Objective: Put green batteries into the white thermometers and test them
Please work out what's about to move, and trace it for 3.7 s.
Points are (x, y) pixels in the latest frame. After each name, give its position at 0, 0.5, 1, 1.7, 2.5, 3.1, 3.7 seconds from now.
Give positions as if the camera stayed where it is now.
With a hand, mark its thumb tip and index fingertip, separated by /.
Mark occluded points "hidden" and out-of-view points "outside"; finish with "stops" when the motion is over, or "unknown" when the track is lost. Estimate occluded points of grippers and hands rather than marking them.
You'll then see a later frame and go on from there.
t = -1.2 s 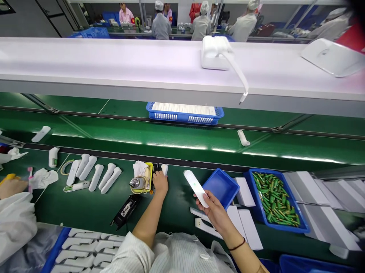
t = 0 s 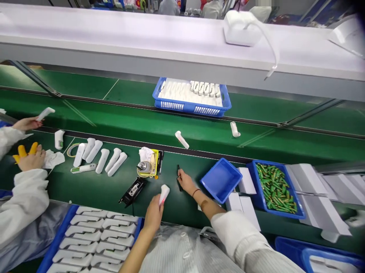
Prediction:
white thermometer: (164, 194) (169, 188) (169, 188) (176, 186) (178, 188) (179, 190) (180, 192)
black marker pen: (179, 177) (183, 173) stops
left hand: (161, 200)/(164, 194) (179, 194)/(180, 198) unknown
right hand: (174, 176)/(175, 175) (182, 186)/(183, 189) unknown

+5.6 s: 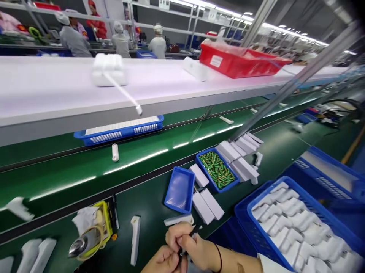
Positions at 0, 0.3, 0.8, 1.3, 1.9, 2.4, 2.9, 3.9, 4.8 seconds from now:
black marker pen: (186, 239) (133, 200) (118, 213) stops
white thermometer: (115, 152) (115, 152) (107, 154) (123, 174) (162, 221) outside outside outside (150, 248)
green batteries: hidden hidden hidden (217, 167) (211, 169) (171, 250) outside outside hidden
left hand: (177, 246)/(181, 268) (134, 208)/(136, 213) (112, 164)/(105, 162) unknown
right hand: (175, 233)/(176, 246) (202, 171)/(201, 172) (214, 164)/(212, 165) (214, 166)/(213, 166) (208, 169)/(207, 169) (176, 257)/(165, 255) outside (175, 248)/(171, 244) (165, 248)/(160, 234)

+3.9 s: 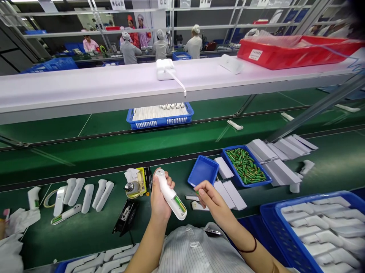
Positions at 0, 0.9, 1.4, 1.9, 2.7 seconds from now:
white thermometer: (170, 194) (182, 182) (184, 179) (163, 158) (149, 143)
left hand: (158, 174)/(161, 170) (170, 176)/(174, 170) (182, 177)/(182, 175) unknown
right hand: (199, 188)/(195, 191) (191, 192)/(186, 186) (193, 186)/(185, 188) (215, 212)/(206, 200) (205, 212)/(198, 208)

